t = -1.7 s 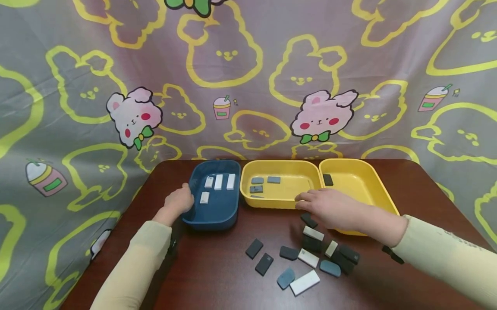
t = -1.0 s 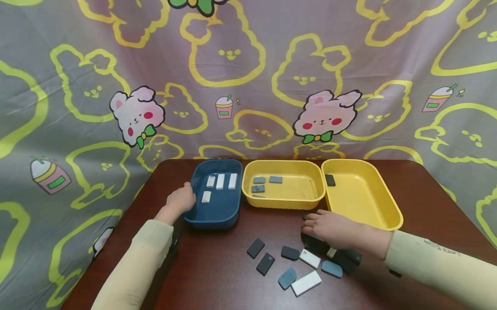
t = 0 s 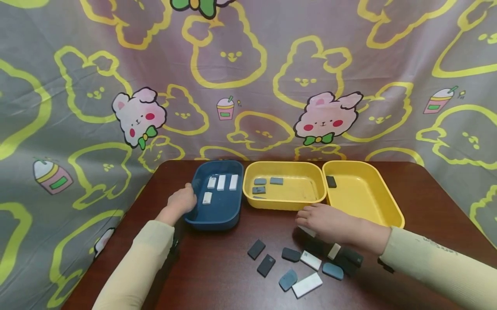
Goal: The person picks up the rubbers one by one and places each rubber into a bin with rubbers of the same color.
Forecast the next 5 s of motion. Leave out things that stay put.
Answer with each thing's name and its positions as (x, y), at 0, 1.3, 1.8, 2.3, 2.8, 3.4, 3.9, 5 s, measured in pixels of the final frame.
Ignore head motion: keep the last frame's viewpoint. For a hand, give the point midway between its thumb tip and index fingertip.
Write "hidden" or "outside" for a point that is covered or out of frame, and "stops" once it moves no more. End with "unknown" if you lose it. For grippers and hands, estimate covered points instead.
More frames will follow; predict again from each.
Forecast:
white rectangular rubber: (308, 231) (221, 196) (219, 200) (220, 202) (219, 203) hidden hidden (220, 198)
right hand: (304, 231) (217, 196) (218, 202) (219, 201) (219, 199) (219, 199) (218, 198) (271, 194)

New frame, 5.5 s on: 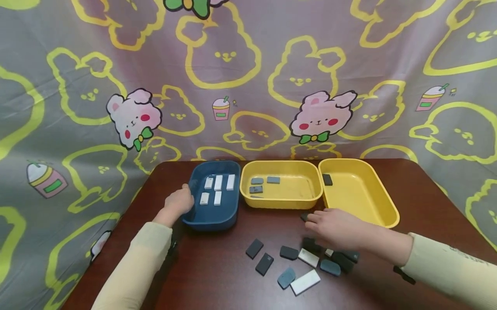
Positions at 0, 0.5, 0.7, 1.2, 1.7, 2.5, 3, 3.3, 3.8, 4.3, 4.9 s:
small white rubber: (329, 251) (329, 250) (328, 251) (328, 252) (319, 240) (273, 198) (237, 190) (228, 194) (226, 199) hidden hidden
right hand: (312, 240) (329, 256) (329, 255) (329, 256) (319, 243) (271, 199) (235, 190) (227, 193) stops

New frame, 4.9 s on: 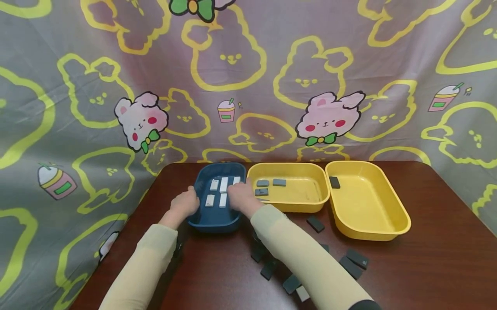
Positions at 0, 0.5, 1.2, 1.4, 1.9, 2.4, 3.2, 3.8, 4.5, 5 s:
white rubber with corner mark: (313, 263) (313, 263) (313, 263) (313, 263) (313, 263) (313, 263) (316, 264) (315, 266) (307, 247) (249, 209)
right hand: (230, 199) (230, 189) (272, 194) (288, 201) (298, 235) (307, 262) (315, 269) (314, 270) (305, 248) (247, 213)

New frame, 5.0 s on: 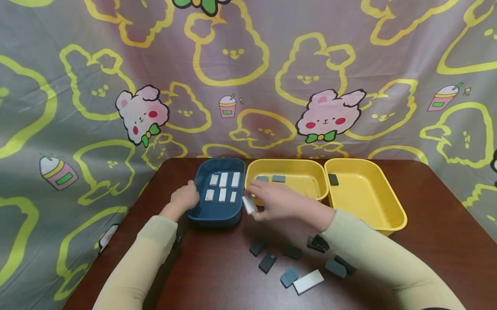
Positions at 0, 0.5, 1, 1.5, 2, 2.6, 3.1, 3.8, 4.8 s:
white rubber with corner mark: (249, 204) (213, 199) (209, 209) (208, 211) stops
right hand: (247, 207) (212, 202) (208, 212) (208, 214) (206, 213) (215, 197) (242, 194) (300, 219) (306, 286)

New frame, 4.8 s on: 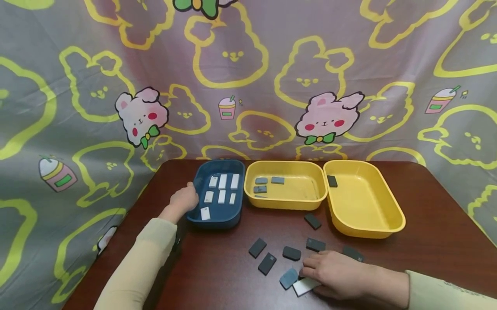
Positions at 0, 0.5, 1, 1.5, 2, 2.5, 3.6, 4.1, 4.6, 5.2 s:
large white rubber: (307, 284) (310, 276) (315, 280) (317, 283) (310, 275) (274, 224) (220, 208) (217, 214) stops
right hand: (306, 288) (302, 280) (305, 284) (315, 287) (310, 282) (273, 228) (218, 211) (218, 216) (218, 214) (219, 203)

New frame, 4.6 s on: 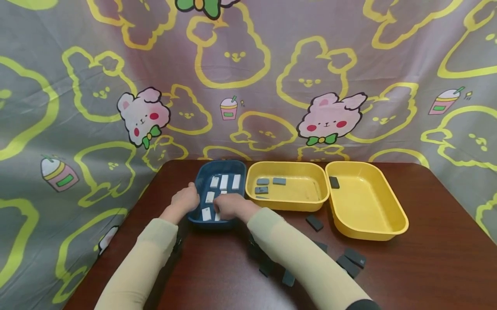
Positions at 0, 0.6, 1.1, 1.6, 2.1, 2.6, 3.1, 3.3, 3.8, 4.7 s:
blue-gray rubber: (289, 278) (289, 278) (289, 278) (289, 278) (289, 279) (288, 278) (287, 265) (288, 251) (289, 213) (277, 184)
left hand: (192, 190) (193, 190) (192, 190) (192, 190) (192, 190) (192, 190) (194, 191) (195, 189) (215, 176) (253, 199)
right hand: (219, 215) (220, 204) (245, 194) (279, 242) (290, 284) (289, 281) (287, 268) (288, 253) (287, 218) (279, 187)

